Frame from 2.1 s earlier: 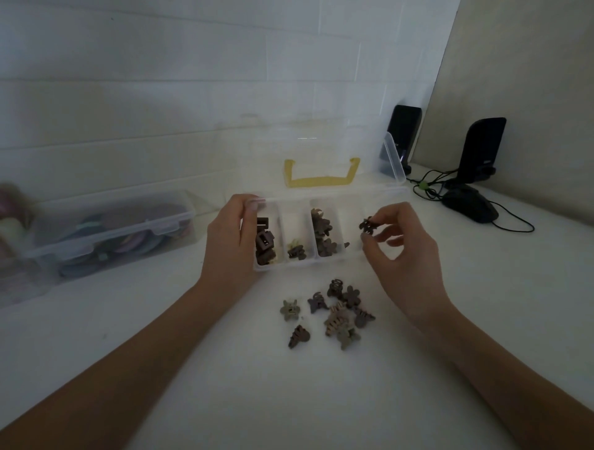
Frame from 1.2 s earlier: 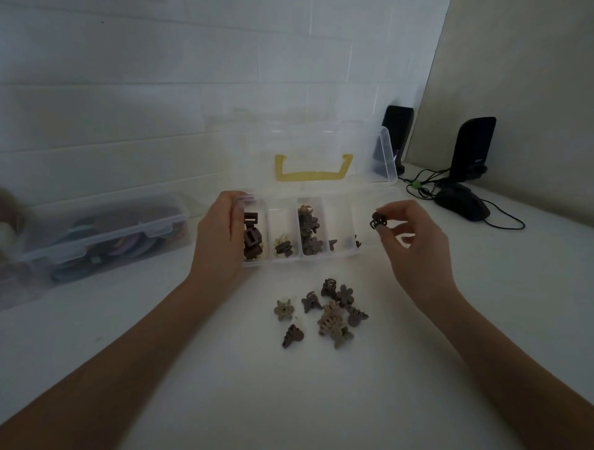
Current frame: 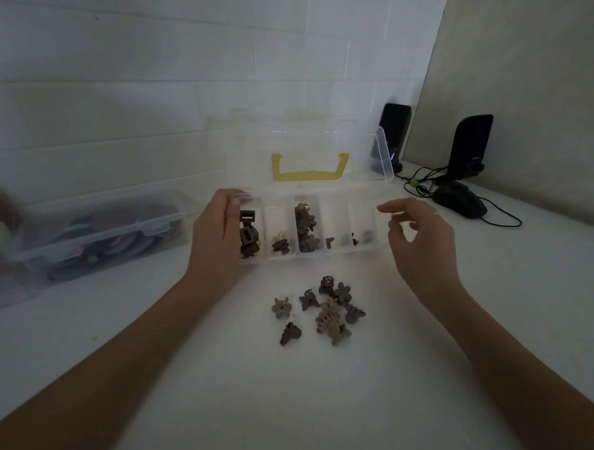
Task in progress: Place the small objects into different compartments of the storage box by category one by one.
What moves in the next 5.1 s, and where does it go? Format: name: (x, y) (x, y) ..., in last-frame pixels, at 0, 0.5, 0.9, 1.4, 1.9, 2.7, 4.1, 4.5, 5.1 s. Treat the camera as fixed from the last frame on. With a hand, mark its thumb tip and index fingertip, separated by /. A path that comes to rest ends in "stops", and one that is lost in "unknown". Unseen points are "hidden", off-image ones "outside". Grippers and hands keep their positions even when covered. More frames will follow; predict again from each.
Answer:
small dark brown claw clip: (327, 285) (327, 285) (322, 279) (302, 265) (305, 269) (392, 215) hidden hidden hidden
gray-brown flower hair clip: (343, 293) (343, 293) (343, 293) (343, 293) (343, 293) (343, 293) (313, 209) (305, 205) (305, 205)
right hand: (394, 222)/(378, 206) (333, 278)/(314, 260) (324, 286)/(318, 274) (316, 279)/(301, 257) (303, 278)/(298, 264) (380, 217)/(399, 214) (316, 218)/(320, 207) (316, 250)/(302, 249) (301, 293)/(288, 290)

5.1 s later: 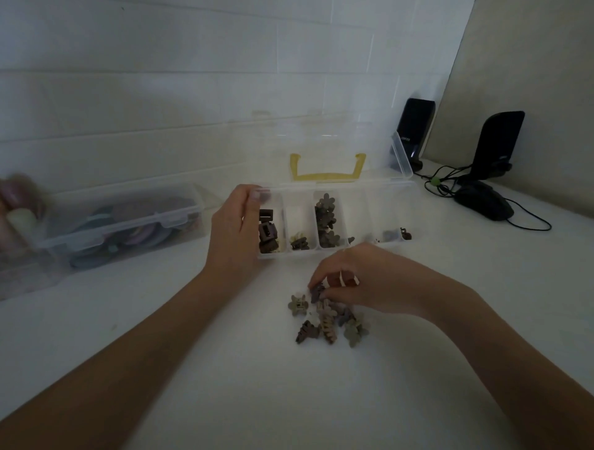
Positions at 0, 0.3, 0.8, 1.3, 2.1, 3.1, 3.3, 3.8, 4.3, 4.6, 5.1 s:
gray butterfly hair clip: (317, 292) (313, 264) (379, 208) (378, 218) (376, 237) (376, 237) (376, 237) hidden hidden hidden hidden
olive-beige flower hair clip: (298, 304) (298, 304) (298, 304) (298, 304) (303, 284) hidden hidden hidden hidden hidden hidden
tan flower hair clip: (327, 309) (327, 309) (327, 309) (327, 309) (327, 309) (327, 309) (323, 305) (317, 289) (336, 205) (331, 209) hidden
right hand: (318, 292)/(305, 288) (314, 267)/(305, 261) (382, 210)/(379, 206) (349, 236)/(336, 238) (294, 292)/(287, 277) (332, 251)/(317, 252) (310, 298)/(307, 293) (311, 284)/(307, 284) (337, 210)/(339, 211) (345, 213)/(343, 215) (330, 318)/(341, 306)

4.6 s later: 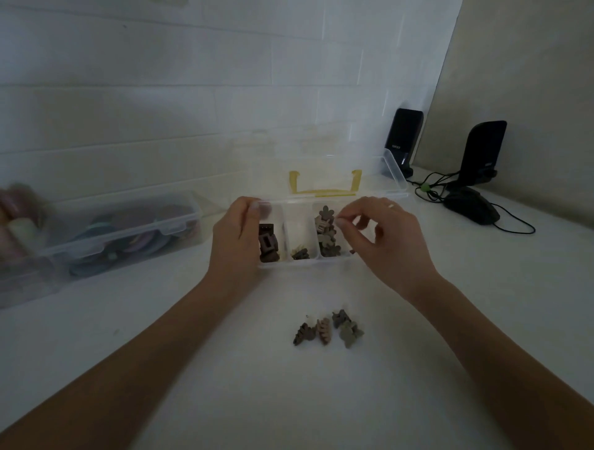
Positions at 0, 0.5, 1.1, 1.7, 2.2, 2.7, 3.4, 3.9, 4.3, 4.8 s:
gray-brown claw clip: (341, 318) (340, 317) (322, 257) (325, 241) (327, 232) (329, 225) (360, 207) (348, 247) stops
dark brown toothed hair clip: (304, 334) (304, 334) (304, 334) (304, 334) (304, 334) (304, 334) (304, 334) (304, 334) (304, 334) (340, 233)
right hand: (339, 219)/(337, 221) (326, 320)/(337, 308) (323, 262)/(325, 249) (331, 241)/(321, 231) (335, 232)/(332, 228) (337, 225)/(336, 222) (370, 202)/(365, 203) (355, 223)/(339, 220) (308, 332)/(299, 316) (337, 232)/(347, 232)

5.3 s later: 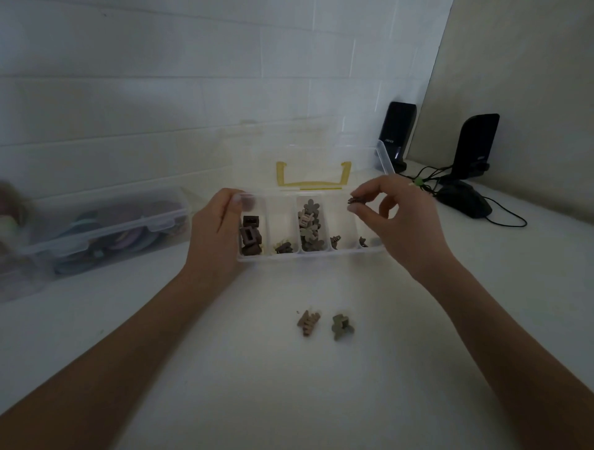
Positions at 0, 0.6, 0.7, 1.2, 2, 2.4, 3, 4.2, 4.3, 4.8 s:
clear storage box with yellow handle: (319, 215) (319, 215) (319, 215) (319, 215) (318, 216) (318, 216) (319, 214) (322, 223) (323, 224) (329, 229)
dark brown toothed hair clip: (355, 200) (347, 220) (345, 224) (338, 241) (338, 241) hidden hidden hidden hidden hidden
tan toothed hair clip: (308, 323) (308, 323) (308, 323) (303, 315) hidden hidden (338, 246) (338, 246) (338, 246) hidden
olive-beige flower hair clip: (343, 326) (343, 326) (343, 326) (343, 326) (343, 326) (343, 326) (326, 303) (385, 194) (376, 193) (323, 218)
right hand: (352, 203)/(353, 197) (326, 241)/(320, 235) (306, 280)/(305, 266) (300, 320)/(303, 306) (338, 213)/(352, 215) (314, 256)/(334, 257) (317, 312)/(320, 310) (385, 186)/(388, 182) (374, 186)/(380, 182) (329, 216)/(321, 208)

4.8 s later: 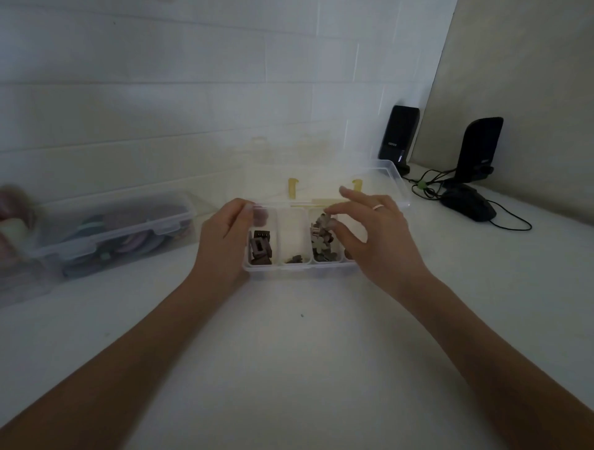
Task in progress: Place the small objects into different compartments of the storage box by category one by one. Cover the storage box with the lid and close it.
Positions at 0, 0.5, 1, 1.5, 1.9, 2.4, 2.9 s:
left hand: (246, 204)/(260, 215) (252, 216)/(263, 220) (251, 210)/(264, 220) (236, 199)/(255, 208) (263, 227)/(269, 197) (308, 254)/(300, 221) (294, 248)/(285, 220)
right hand: (333, 219)/(325, 211) (405, 185)/(405, 184) (418, 185)/(399, 194) (427, 184)/(403, 182) (391, 213)/(385, 195) (369, 229)/(370, 207) (354, 231)/(353, 195)

